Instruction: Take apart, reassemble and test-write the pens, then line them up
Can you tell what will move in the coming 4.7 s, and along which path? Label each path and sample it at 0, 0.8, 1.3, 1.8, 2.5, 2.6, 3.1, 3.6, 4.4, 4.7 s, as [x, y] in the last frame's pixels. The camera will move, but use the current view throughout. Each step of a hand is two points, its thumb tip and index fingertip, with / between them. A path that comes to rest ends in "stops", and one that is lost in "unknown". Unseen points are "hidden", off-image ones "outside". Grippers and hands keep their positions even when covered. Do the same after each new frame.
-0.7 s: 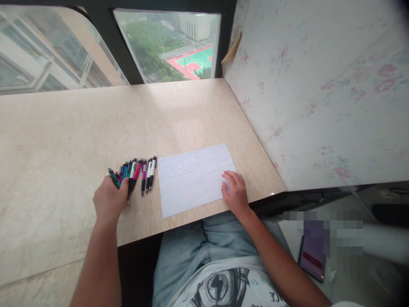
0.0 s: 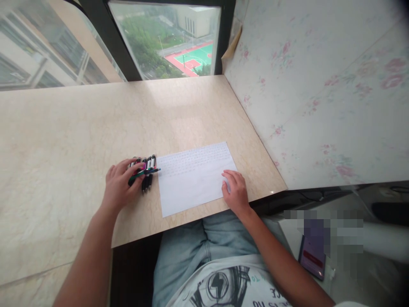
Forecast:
bunch of colored pens: [142, 172] [139, 177] [134, 181] [127, 180] stops
green pen: hidden [143, 185] [143, 188] [143, 188] [150, 184] [150, 185] [176, 196] [180, 192] [176, 200] [174, 200]
left hand: [142, 176]/[144, 165] [147, 183]/[139, 167] [135, 189]/[130, 178] [165, 208]/[167, 214] [143, 191]/[149, 185] [143, 192]/[149, 185] [179, 197]/[177, 194] [185, 197]/[183, 190] [189, 199]/[188, 196] [187, 198]/[187, 196]
right hand: [225, 182]/[221, 175] [223, 184]/[220, 175] [233, 184]/[228, 180] [212, 200]/[220, 211] [222, 197]/[222, 208] [223, 196]/[223, 207] [212, 196]/[207, 194] [206, 189]/[209, 202] [200, 197]/[202, 200] [200, 196]/[199, 197]

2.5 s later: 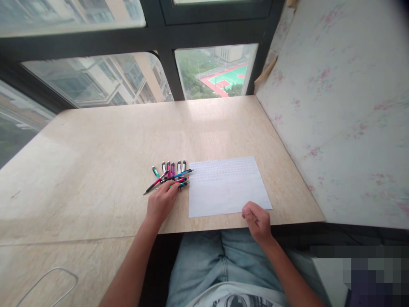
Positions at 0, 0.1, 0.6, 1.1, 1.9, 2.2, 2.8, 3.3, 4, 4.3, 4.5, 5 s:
green pen: [182, 184] [182, 185] [204, 199] [208, 195] [203, 202] [202, 202] [197, 201] [198, 202] [201, 202] [200, 200] [201, 200] [196, 198]
left hand: [176, 189]/[181, 185] [176, 189]/[181, 184] [207, 200]/[205, 197] [212, 201]/[211, 194] [215, 203]/[214, 201] [213, 202]/[213, 200] [208, 200]/[207, 199] [208, 203]/[208, 201] [211, 203]/[211, 201] [209, 202]/[209, 199] [209, 203]/[210, 199] [202, 199]/[201, 195]
right hand: [247, 209]/[246, 221] [248, 208]/[247, 220] [237, 206]/[232, 203] [231, 198]/[233, 212] [225, 204]/[226, 208] [225, 203]/[224, 204] [230, 196]/[228, 197] [213, 184]/[210, 185] [224, 205]/[223, 209] [226, 204]/[224, 203] [224, 203]/[222, 204] [232, 197]/[230, 196]

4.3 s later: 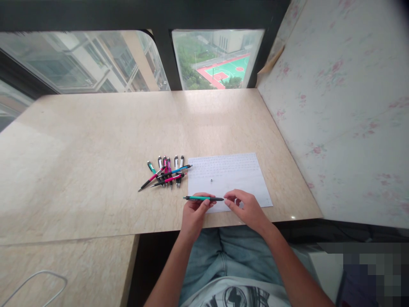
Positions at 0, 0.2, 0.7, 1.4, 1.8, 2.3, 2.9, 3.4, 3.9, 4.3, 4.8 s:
green pen: [199, 198] [200, 198] [195, 196] [197, 197] [195, 197] [198, 197] [197, 197] [207, 200] [208, 205] [206, 202] [208, 200]
black pen grip sleeve: hidden hidden [228, 193] [218, 185] [216, 190] [217, 178] stops
left hand: [209, 200]/[209, 197] [209, 200]/[210, 197] [202, 196]/[200, 193] [205, 197]/[203, 194] [200, 198]/[200, 196] [204, 197]/[205, 195] [204, 198]/[204, 196] [215, 202]/[214, 198] [213, 207]/[213, 202] [210, 202]/[211, 200] [211, 199]/[211, 198]
right hand: [226, 201]/[224, 200] [225, 201]/[223, 202] [233, 195]/[231, 193] [225, 183]/[223, 184] [222, 192]/[220, 189] [219, 181]/[220, 184] [230, 185]/[228, 186] [224, 201]/[222, 208] [226, 204]/[225, 213] [224, 206]/[224, 205] [229, 200]/[227, 207]

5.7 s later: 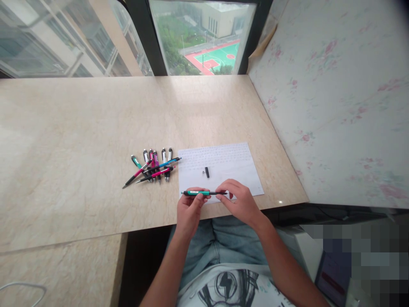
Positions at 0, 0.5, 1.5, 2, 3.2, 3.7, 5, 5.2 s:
green pen: [197, 193] [194, 193] [189, 192] [188, 193] [190, 192] [189, 191] [191, 192] [192, 190]
black pen front barrel: [218, 193] [220, 191] [223, 193] [229, 181] [210, 175] stops
thin pen refill: hidden hidden [210, 193] [211, 192] [213, 193] [211, 191] [212, 175] [213, 176]
left hand: [202, 194]/[201, 191] [200, 193]/[199, 190] [194, 193]/[193, 190] [192, 194]/[192, 190] [195, 193]/[195, 190] [194, 192]/[193, 189] [197, 192]/[196, 190] [197, 189]/[197, 188]
right hand: [218, 195]/[216, 196] [223, 193]/[218, 193] [230, 195]/[222, 193] [232, 185]/[230, 182] [223, 194]/[220, 196] [215, 172]/[213, 172] [217, 188]/[214, 187] [211, 189]/[207, 190]

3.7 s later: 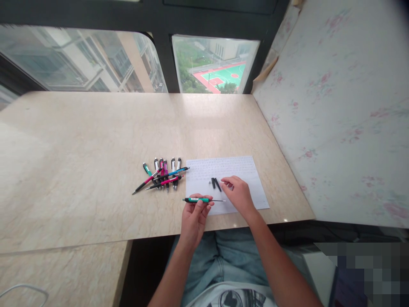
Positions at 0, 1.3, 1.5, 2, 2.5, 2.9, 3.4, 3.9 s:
green pen: [197, 200] [199, 200] [200, 198] [208, 200] [201, 198] [202, 202] [205, 204] [216, 208]
thin pen refill: [218, 200] [219, 184] stops
left hand: [202, 200]/[201, 197] [205, 200]/[204, 199] [205, 197]/[204, 197] [217, 201]/[214, 199] [208, 197]/[206, 196] [207, 203]/[206, 200] [210, 204]/[209, 202] [222, 211]/[222, 208]
right hand: [223, 182]/[220, 182] [224, 198]/[221, 197] [219, 199]/[214, 199] [221, 198]/[217, 200] [224, 196]/[221, 196] [228, 184]/[225, 184] [227, 190]/[224, 189] [224, 206]/[219, 205]

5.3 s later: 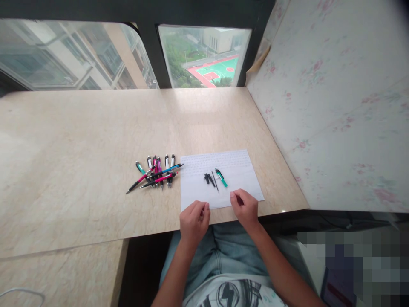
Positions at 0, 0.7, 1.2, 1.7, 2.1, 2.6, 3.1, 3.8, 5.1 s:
green pen: [221, 177] [221, 177] [221, 177] [221, 177] [221, 178] [220, 182] [210, 194] [204, 194] [226, 176]
left hand: [208, 206]/[210, 211] [206, 203]/[208, 207] [202, 201]/[205, 206] [203, 203]/[206, 208] [205, 204]/[207, 209] [201, 198]/[201, 193] [212, 194]/[212, 193] [204, 194]/[194, 185] [209, 198]/[209, 194]
right hand: [233, 194]/[232, 202] [234, 194]/[233, 203] [234, 192]/[233, 200] [224, 187]/[228, 180] [225, 184]/[226, 184] [227, 186]/[221, 189] [220, 197]/[214, 199] [214, 197]/[209, 198] [231, 185]/[229, 187]

